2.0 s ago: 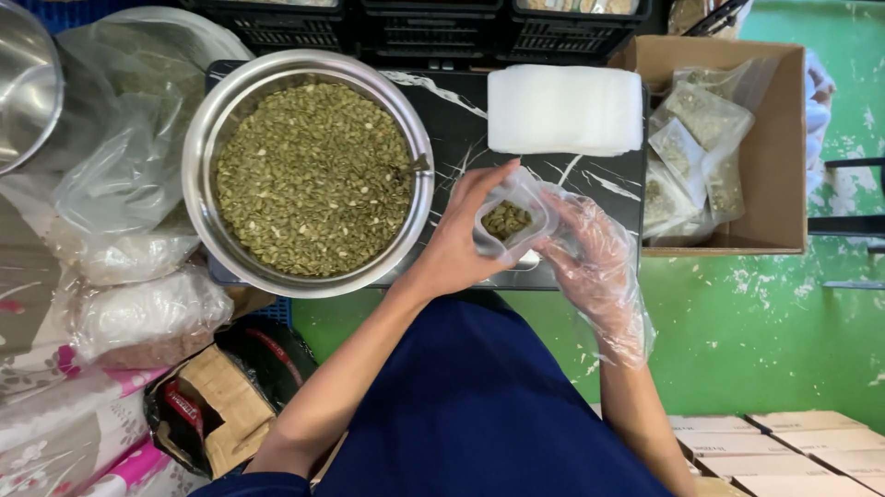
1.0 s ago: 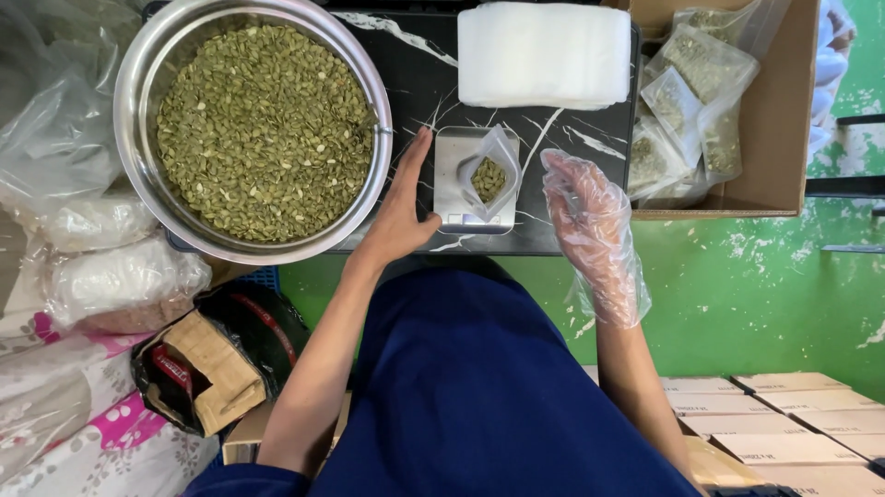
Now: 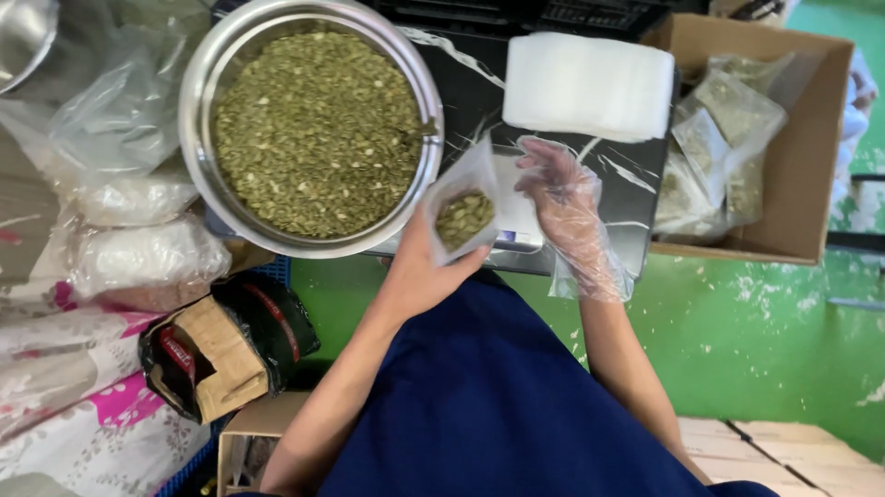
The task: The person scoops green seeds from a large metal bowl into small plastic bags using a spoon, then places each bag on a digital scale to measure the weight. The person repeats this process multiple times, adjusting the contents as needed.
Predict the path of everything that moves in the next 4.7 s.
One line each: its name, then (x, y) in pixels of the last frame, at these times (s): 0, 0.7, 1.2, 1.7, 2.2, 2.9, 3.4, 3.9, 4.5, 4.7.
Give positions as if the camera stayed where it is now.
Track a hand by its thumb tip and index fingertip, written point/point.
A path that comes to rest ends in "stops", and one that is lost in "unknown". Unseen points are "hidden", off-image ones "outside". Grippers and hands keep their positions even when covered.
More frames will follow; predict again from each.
translucent plastic pouch: (463, 211) (166, 177) (181, 115) (284, 103) (248, 100) (474, 216) (527, 193) stops
metal spoon: (419, 133) (437, 139) (454, 114) (365, 112) (404, 137) (422, 143) stops
left hand: (487, 245)/(464, 182) (232, 192)/(170, 142) (250, 140)/(178, 71) (324, 147)/(250, 47) (299, 131)/(212, 48) (494, 256)/(478, 148) (516, 261)/(506, 138) (497, 245)/(477, 135) (534, 266)/(524, 129) (537, 265)/(528, 130)
right hand: (527, 178)/(521, 140) (463, 125)/(439, 126) (500, 93)/(478, 106) (414, 112)/(383, 125) (404, 133)/(406, 132) (503, 235)/(502, 198) (579, 215)/(577, 184) (610, 221)/(610, 194) (614, 227)/(613, 201) (616, 227)/(615, 201)

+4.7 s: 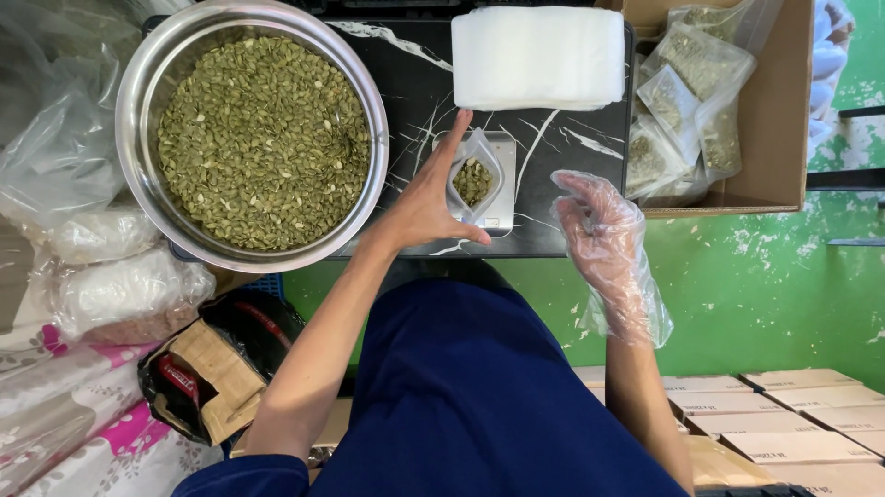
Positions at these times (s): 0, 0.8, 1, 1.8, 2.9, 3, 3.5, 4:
translucent plastic pouch: (474, 178) (474, 178) (474, 178) (522, 240) (517, 249) (512, 251) (502, 257) (484, 250)
left hand: (494, 250)/(463, 112) (430, 163)/(451, 127) (454, 146)/(475, 118) (443, 216)/(446, 211) (508, 241)/(498, 230) (499, 248)/(490, 234) (479, 245)/(485, 243) (436, 231)/(451, 244)
right hand: (564, 201)/(559, 175) (527, 214)/(520, 201) (475, 243)/(497, 222) (611, 232)/(630, 210) (539, 224)/(566, 219) (528, 229)/(552, 229) (494, 249)/(512, 248) (519, 258)/(541, 247)

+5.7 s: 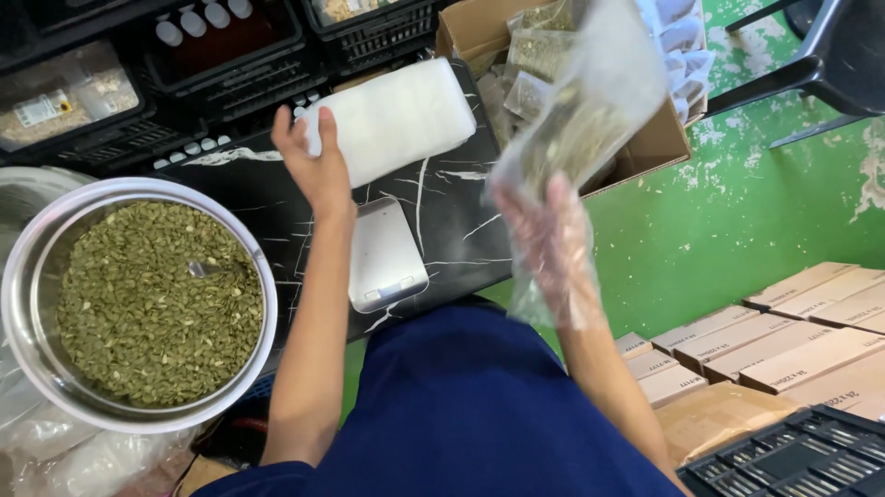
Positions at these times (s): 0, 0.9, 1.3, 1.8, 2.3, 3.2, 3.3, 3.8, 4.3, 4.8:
translucent plastic pouch: (584, 110) (558, 75) stops
translucent plastic pouch: (387, 121) (416, 168) (390, 296) (247, 328) (327, 298) (219, 247) (262, 294) (280, 319) (263, 330) (238, 331)
left hand: (325, 114)/(287, 108) (393, 226)/(357, 206) (319, 323)/(296, 277) (348, 379)/(321, 395) (335, 364)/(346, 367) (273, 352)/(296, 326) (301, 356)/(308, 333) (187, 355)/(65, 341) (131, 351)/(118, 349) (108, 378)/(121, 376)
right hand: (550, 166)/(526, 137) (463, 193)/(443, 194) (391, 293)/(400, 267) (302, 383)/(317, 349) (361, 354)/(361, 360) (376, 328)/(391, 313) (373, 325)/(389, 321) (359, 340)/(344, 334) (361, 323)/(349, 311) (357, 325)/(351, 331)

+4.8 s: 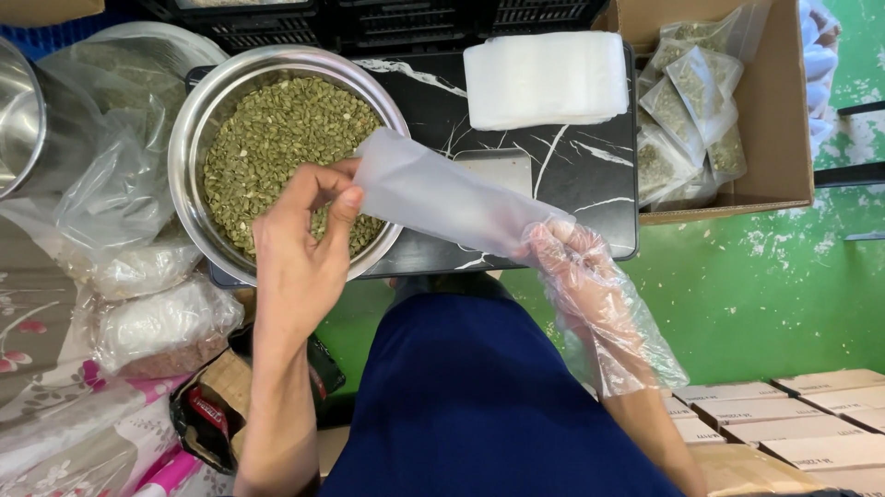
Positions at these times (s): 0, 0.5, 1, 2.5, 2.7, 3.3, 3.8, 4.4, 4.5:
translucent plastic pouch: (445, 197) (425, 275) (378, 307) (163, 225) (197, 210) (203, 158) (94, 174) (254, 165) (247, 158)
metal spoon: hidden hidden hidden (371, 149) (348, 142) (332, 82) (335, 148) (244, 162) (230, 160)
left hand: (358, 189)/(356, 195) (384, 233)/(384, 161) (419, 355)/(432, 237) (212, 248)/(117, 175) (244, 233)/(199, 154) (254, 182)/(177, 101) (155, 202)/(33, 118) (287, 207)/(222, 114) (284, 193)/(211, 105)
right hand: (529, 234)/(517, 240) (479, 268)/(475, 273) (414, 332)/(408, 318) (399, 118)/(383, 146) (396, 95)/(377, 130) (403, 94)/(381, 101) (372, 107)/(349, 134) (261, 108)/(294, 152) (324, 172)/(306, 132)

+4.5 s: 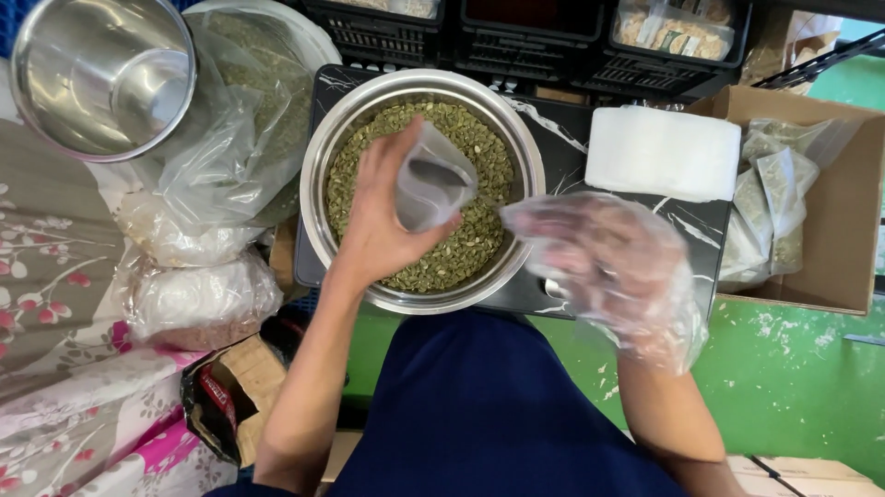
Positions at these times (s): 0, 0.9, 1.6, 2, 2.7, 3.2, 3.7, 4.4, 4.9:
translucent plastic pouch: (433, 179) (334, 186) (380, 187) (317, 198) (394, 188) (377, 178) (313, 178) (423, 172) (367, 174)
metal spoon: (477, 197) (503, 187) (572, 171) (471, 199) (532, 190) (532, 165) (509, 206) (525, 185) (485, 198)
left hand: (456, 220)/(417, 122) (376, 218)/(303, 125) (416, 212)/(361, 128) (345, 222)/(277, 139) (418, 227)/(392, 136) (407, 203)/(377, 121) (349, 205)/(298, 115) (439, 213)/(409, 123) (396, 197)/(355, 109)
right hand: (591, 237)/(579, 195) (562, 163)/(545, 173) (617, 187)/(608, 196) (498, 181)/(473, 192) (565, 177)/(549, 178) (572, 178)/(551, 179) (553, 204)/(530, 203) (582, 199)/(553, 210) (512, 194)/(491, 202)

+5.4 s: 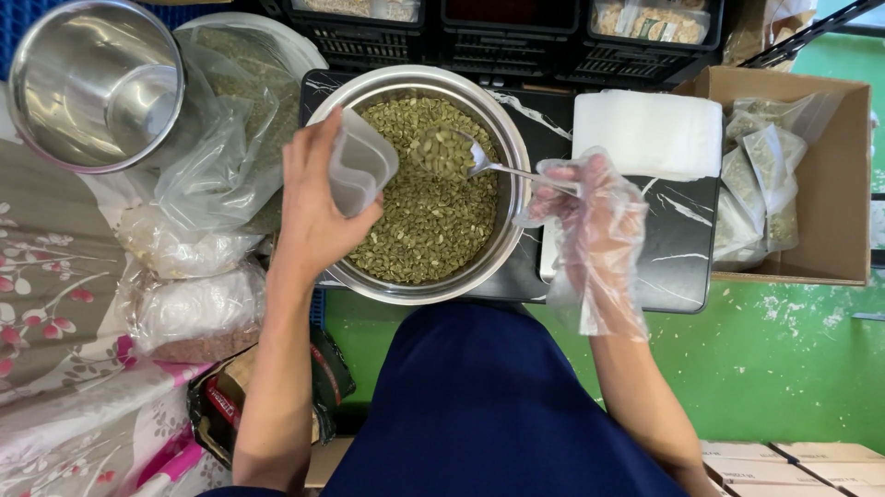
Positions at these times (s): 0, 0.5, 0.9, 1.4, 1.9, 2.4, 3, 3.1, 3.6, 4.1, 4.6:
translucent plastic pouch: (357, 162) (408, 164) (385, 159) (454, 189) (630, 276) (644, 234) (631, 231) (631, 231) (631, 231) (641, 249) (710, 349)
metal spoon: (509, 170) (497, 186) (484, 207) (511, 220) stops
left hand: (374, 205)/(337, 113) (425, 202)/(390, 109) (408, 183)/(367, 103) (482, 218)/(453, 111) (689, 325)/(741, 195) (659, 261)/(663, 186) (606, 286)/(589, 183) (604, 282)/(590, 182) (634, 299)/(585, 201) (641, 278)/(657, 209) (705, 375)/(742, 317)
right hand: (574, 156)/(553, 173) (577, 215)/(562, 194) (507, 199)/(493, 219) (548, 217)/(525, 222) (642, 248)/(599, 223) (707, 277)/(675, 265) (715, 269)/(685, 263) (719, 268)/(691, 263) (824, 289)/(741, 257) (828, 288)/(741, 250) (876, 268)/(829, 174)

